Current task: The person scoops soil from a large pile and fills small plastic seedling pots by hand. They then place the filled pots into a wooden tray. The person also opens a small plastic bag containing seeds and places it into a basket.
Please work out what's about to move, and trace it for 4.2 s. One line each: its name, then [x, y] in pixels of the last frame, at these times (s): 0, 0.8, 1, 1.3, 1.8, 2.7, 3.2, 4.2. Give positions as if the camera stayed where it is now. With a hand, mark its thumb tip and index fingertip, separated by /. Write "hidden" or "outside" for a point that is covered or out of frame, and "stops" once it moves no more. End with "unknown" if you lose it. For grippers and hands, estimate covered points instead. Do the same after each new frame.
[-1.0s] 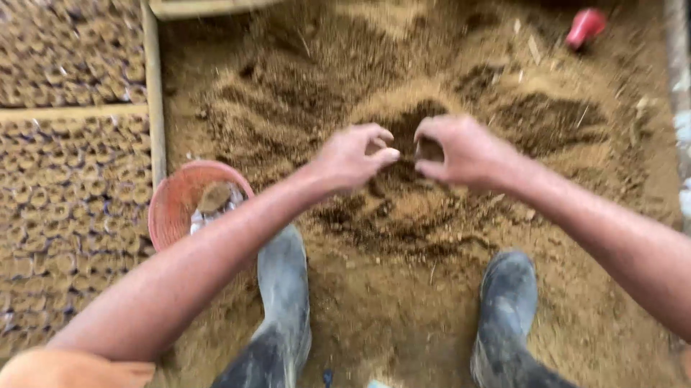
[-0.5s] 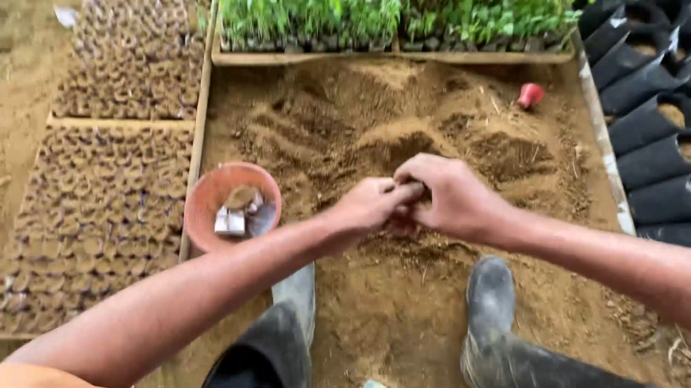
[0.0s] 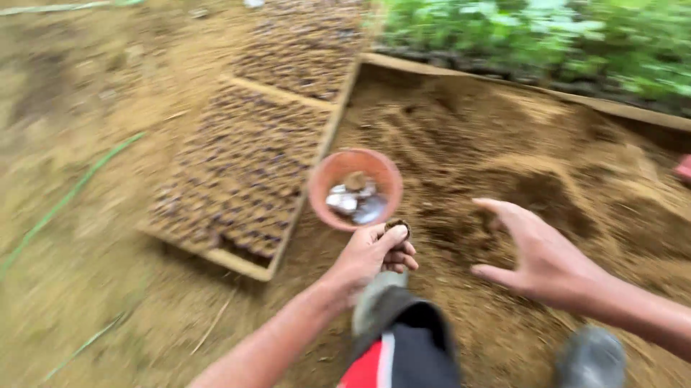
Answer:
small soil-filled plastic seedling pot: [397, 233] [265, 292] [256, 269] [235, 254] [225, 250] [226, 245] stops
left hand: [404, 230]/[409, 248] [252, 291]/[271, 283] [232, 316]/[235, 302] [262, 348]/[233, 330] [260, 353]/[236, 333] [259, 352]/[237, 332] [258, 351]/[235, 332] [365, 263]/[358, 258]
right hand: [475, 275]/[476, 202] [263, 303]/[252, 294] [257, 283]/[243, 271] [235, 264]/[226, 253] [227, 253]/[216, 246] [234, 244]/[225, 243] [227, 246]/[223, 244] [509, 257]/[550, 247]

